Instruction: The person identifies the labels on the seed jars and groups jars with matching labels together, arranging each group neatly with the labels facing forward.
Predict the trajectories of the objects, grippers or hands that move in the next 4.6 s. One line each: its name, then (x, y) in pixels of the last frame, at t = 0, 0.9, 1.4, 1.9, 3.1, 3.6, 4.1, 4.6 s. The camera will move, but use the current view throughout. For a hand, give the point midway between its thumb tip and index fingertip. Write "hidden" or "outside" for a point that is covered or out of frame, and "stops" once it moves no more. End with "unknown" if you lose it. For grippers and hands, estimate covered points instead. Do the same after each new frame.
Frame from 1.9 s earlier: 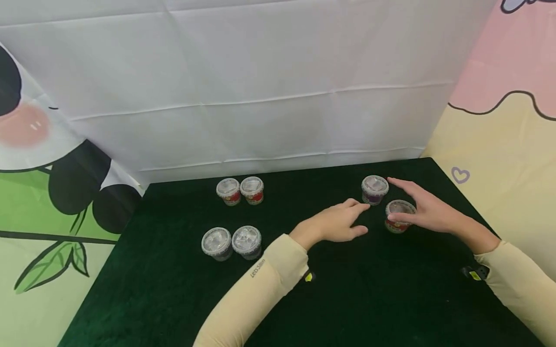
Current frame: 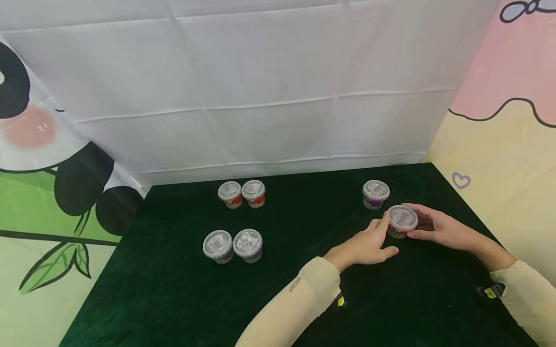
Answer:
seed jar with red label: (401, 221) (363, 198) (327, 196) (302, 194) (293, 198) (292, 198) (296, 202) (298, 202)
left hand: (385, 228) (346, 196) (307, 189) (281, 185) (272, 190) (272, 190) (277, 194) (277, 194)
right hand: (395, 219) (359, 193) (332, 186) (309, 186) (299, 186) stops

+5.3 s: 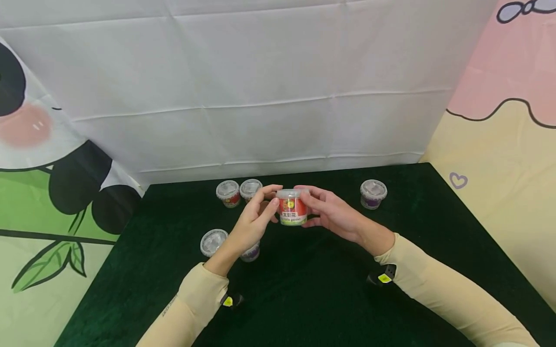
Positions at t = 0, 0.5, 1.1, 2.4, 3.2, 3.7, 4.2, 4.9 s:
seed jar with red label: (292, 207) (289, 207) (289, 207) (282, 186) (278, 188) (278, 190) stops
left hand: (271, 194) (270, 194) (269, 196) (266, 175) (265, 182) (266, 187) (264, 188) (262, 189)
right hand: (290, 190) (290, 192) (290, 193) (282, 173) (276, 182) (277, 184) (273, 184) (271, 184)

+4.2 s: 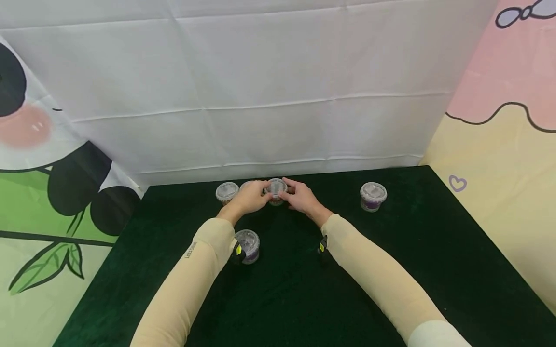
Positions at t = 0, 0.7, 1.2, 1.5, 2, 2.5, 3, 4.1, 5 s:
seed jar with purple label: (373, 197) (373, 197) (373, 197) (373, 197) (373, 197) (373, 197) (373, 197) (370, 196) (340, 202)
left hand: (264, 190) (262, 190) (262, 191) (261, 192) (266, 193) (320, 194) (358, 199) (357, 197) (326, 191)
right hand: (273, 185) (272, 186) (272, 186) (272, 185) (277, 183) (323, 171) (374, 176) (372, 187) (342, 189)

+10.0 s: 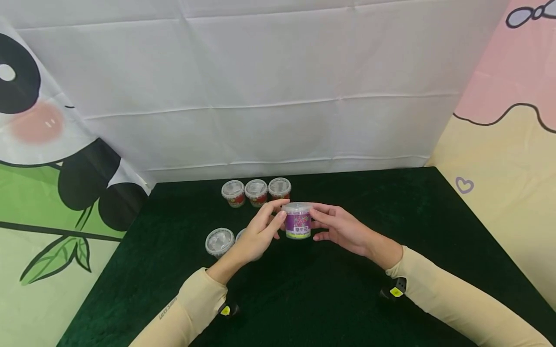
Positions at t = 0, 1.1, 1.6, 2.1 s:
seed jar with purple label: (298, 221) (291, 227) (285, 235) (280, 243)
left hand: (278, 206) (272, 218) (268, 229) (264, 238)
right hand: (301, 208) (293, 215) (286, 226) (279, 236)

